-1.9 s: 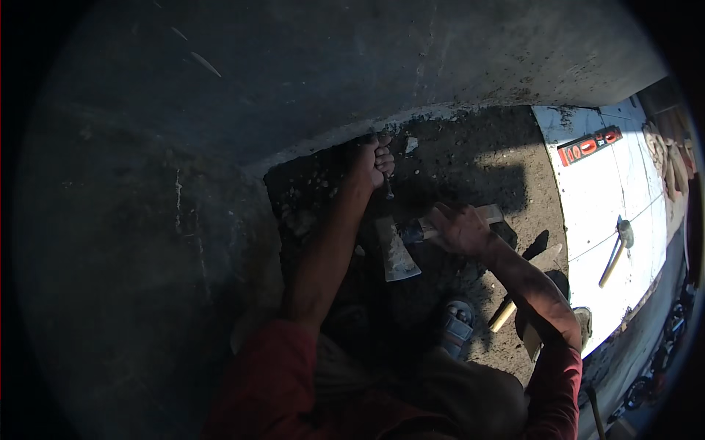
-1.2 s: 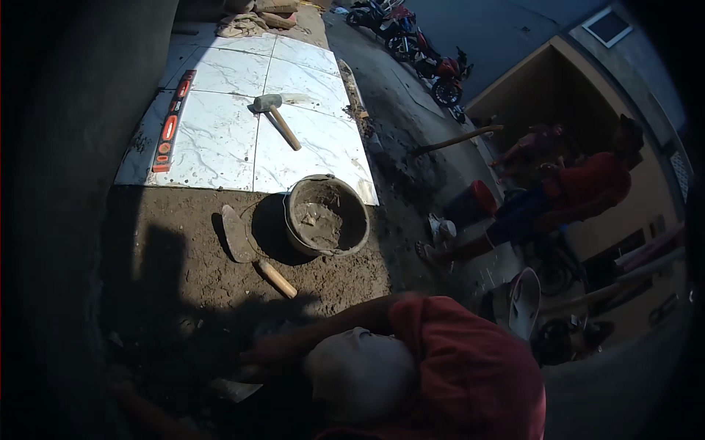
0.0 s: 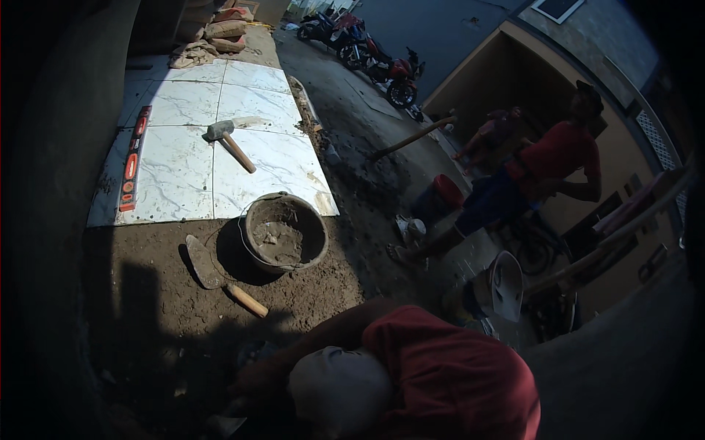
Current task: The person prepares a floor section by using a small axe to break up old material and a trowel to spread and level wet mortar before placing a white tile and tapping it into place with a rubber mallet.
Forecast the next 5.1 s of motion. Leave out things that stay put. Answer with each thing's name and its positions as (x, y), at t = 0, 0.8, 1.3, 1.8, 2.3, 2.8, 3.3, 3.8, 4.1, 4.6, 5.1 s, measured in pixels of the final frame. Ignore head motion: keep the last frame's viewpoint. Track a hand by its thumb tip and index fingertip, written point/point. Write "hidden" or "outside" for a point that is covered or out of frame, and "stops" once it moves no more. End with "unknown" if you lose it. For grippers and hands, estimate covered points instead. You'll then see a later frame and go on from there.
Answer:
small axe with wooden handle: (228, 418) (225, 408) (245, 407) (193, 373) (220, 417) (226, 411) (186, 404) (150, 394) (169, 405) (158, 400) (190, 424)
thin metal chisel: hidden hidden hidden (126, 398) (133, 406) (131, 404) (131, 406) (131, 409) stops
left hand: (111, 391)/(116, 396) (109, 398)/(115, 401) (115, 411)/(122, 413) (102, 392)/(111, 393) (105, 402)/(114, 403) (103, 400)/(113, 401) (103, 400)/(112, 401) stops
right hand: (248, 406)/(240, 397) (242, 399)/(236, 390) (242, 392)/(226, 386) (193, 361)/(175, 372) (207, 413)/(200, 418) (213, 412)/(209, 417) (175, 396)/(170, 400) (179, 395)/(169, 397) (161, 398)/(155, 399) (157, 388)/(151, 387) (185, 414)/(174, 416)

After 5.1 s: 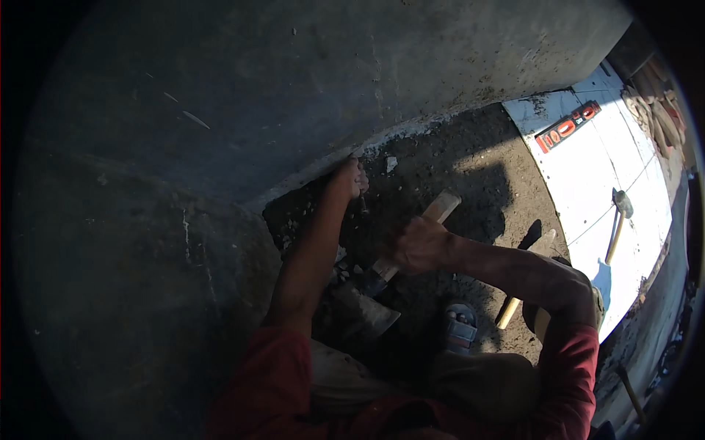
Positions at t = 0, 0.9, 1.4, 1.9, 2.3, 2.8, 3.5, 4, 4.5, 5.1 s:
small axe with wooden handle: (387, 267) (386, 313) (396, 239) (387, 240) (380, 256) (399, 294) (430, 211) (415, 261) (418, 212) (419, 278)
right hand: (398, 263)/(390, 249) (398, 284)/(386, 274) (408, 232)/(405, 224) (403, 237)/(402, 229) (394, 254)/(389, 245) (400, 280)/(382, 269) (441, 221)/(434, 198) (420, 246)/(415, 237) (423, 239)/(414, 230) (424, 263)/(411, 250)

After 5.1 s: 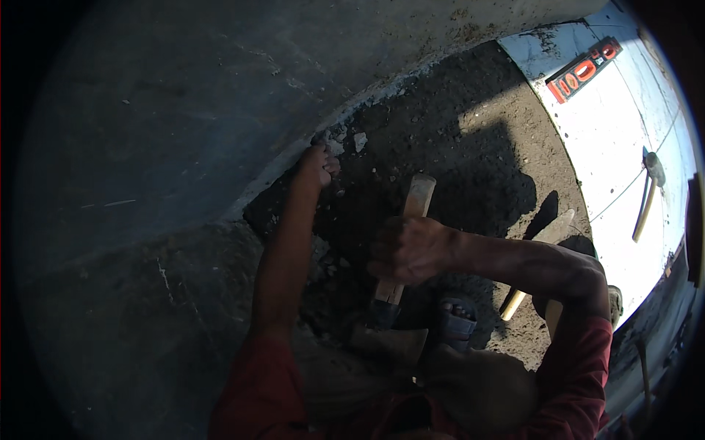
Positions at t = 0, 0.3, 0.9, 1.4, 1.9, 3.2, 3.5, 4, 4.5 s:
small axe with wooden handle: (390, 290) (407, 263) (431, 271) (406, 238) (402, 261) (380, 186) (387, 187) (438, 255) (447, 261)
thin metal chisel: (329, 170) (339, 185) (348, 170) (347, 168) (337, 172) (331, 161) (334, 161) (328, 149) (344, 170)
left hand: (325, 141)/(327, 148) (342, 149)/(348, 158) (342, 136)/(351, 143) (333, 134)/(338, 139) (328, 139)/(332, 144) (326, 134)/(331, 138) (327, 134)/(334, 140) (327, 125)/(330, 126) (333, 145)/(339, 145)
right hand: (396, 271)/(379, 258) (424, 260)/(411, 239) (445, 274)/(437, 257) (424, 235)/(410, 219) (405, 247)/(385, 235) (399, 193)/(396, 180) (400, 195)/(394, 184) (449, 266)/(446, 250) (444, 279)/(450, 256)

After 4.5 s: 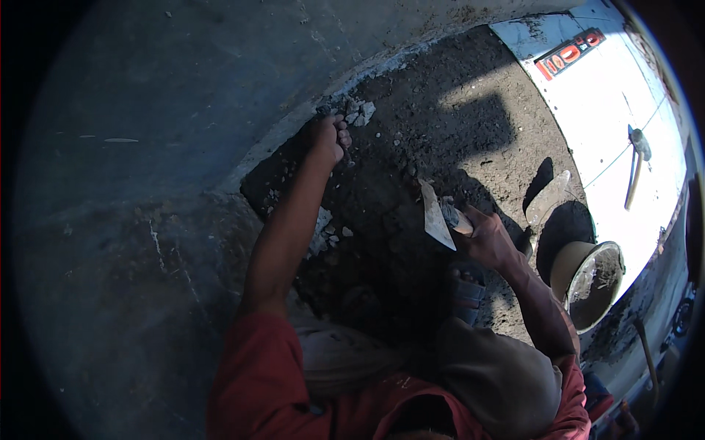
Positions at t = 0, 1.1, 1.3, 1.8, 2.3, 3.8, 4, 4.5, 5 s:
small axe with wooden handle: (454, 218) (381, 157) (379, 167) (424, 211) (408, 220) (379, 285) (360, 224) (383, 291) (364, 185)
thin metal chisel: (343, 141) (333, 120) (327, 128) (341, 148) (330, 154) (323, 150) (317, 156) (324, 151) (325, 151)
left hand: (333, 116)/(338, 117) (332, 100)/(331, 100) (332, 106)/(333, 106) (331, 124)/(334, 125) (313, 127)/(322, 129) (314, 122)/(316, 130) stops
right hand: (454, 235)/(457, 214) (390, 158)/(381, 142) (405, 175)/(398, 160) (428, 226)/(429, 214) (411, 237)/(414, 212) (374, 240)/(358, 230) (376, 211)/(371, 197) (376, 240)/(364, 222) (381, 208)/(370, 190)

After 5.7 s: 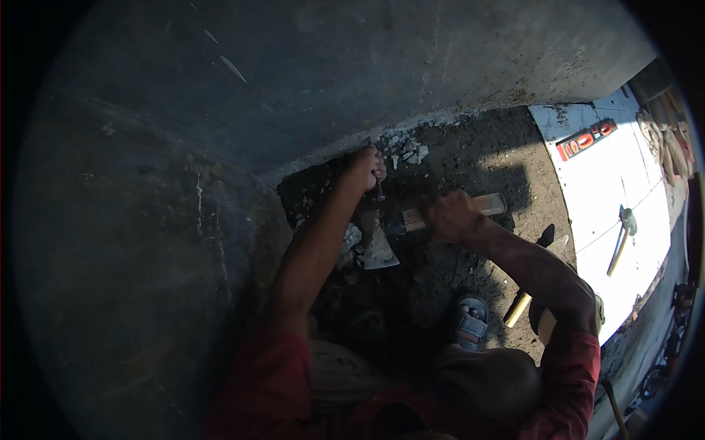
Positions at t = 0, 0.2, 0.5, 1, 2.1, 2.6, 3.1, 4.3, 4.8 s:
small axe with wooden handle: (413, 219) (417, 297) (411, 318) (423, 209) (410, 244) (416, 311) (414, 221) (398, 308) (416, 214)
right hand: (428, 235)/(426, 225) (423, 258)/(418, 248) (418, 282)/(406, 269) (433, 229)/(428, 214) (421, 265)/(421, 254) (417, 285)/(407, 274) (424, 246)/(418, 238) (421, 272)/(405, 258) (440, 219)/(431, 205)

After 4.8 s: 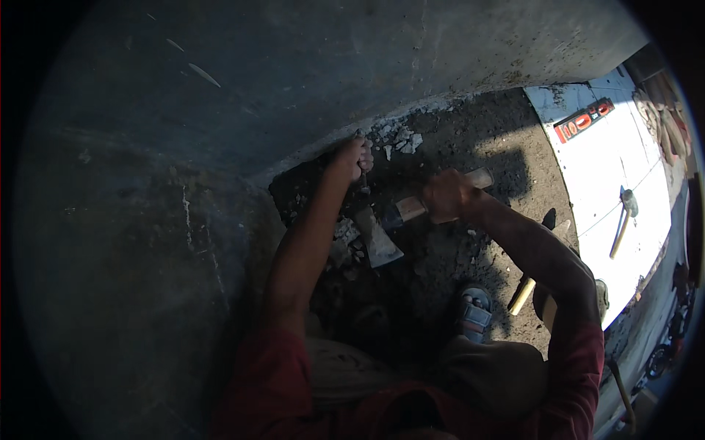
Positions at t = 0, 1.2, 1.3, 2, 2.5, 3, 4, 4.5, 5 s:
small axe with wooden handle: (410, 208) (461, 225) (459, 229) (399, 308) (415, 286) (410, 198) (412, 269) (395, 240) (408, 321)
thin metal chisel: (363, 165) (354, 172) (352, 172) (356, 177) (355, 174) (357, 168) (362, 171) (348, 173) (353, 170)
left hand: (364, 134)/(363, 144) (348, 153)/(357, 159) (346, 151)/(356, 158) (350, 145)/(357, 154) (353, 143)/(358, 153) (350, 143)/(353, 152) (351, 142)/(356, 153) (348, 147)/(349, 158) (351, 144)/(354, 153)
right hand: (435, 212)/(425, 198) (463, 243)/(463, 231) (459, 244)/(459, 232) (400, 281)/(393, 267) (415, 244)/(408, 234) (428, 213)/(422, 200) (412, 261)/(406, 250) (410, 258)/(403, 245) (410, 287)/(394, 274)

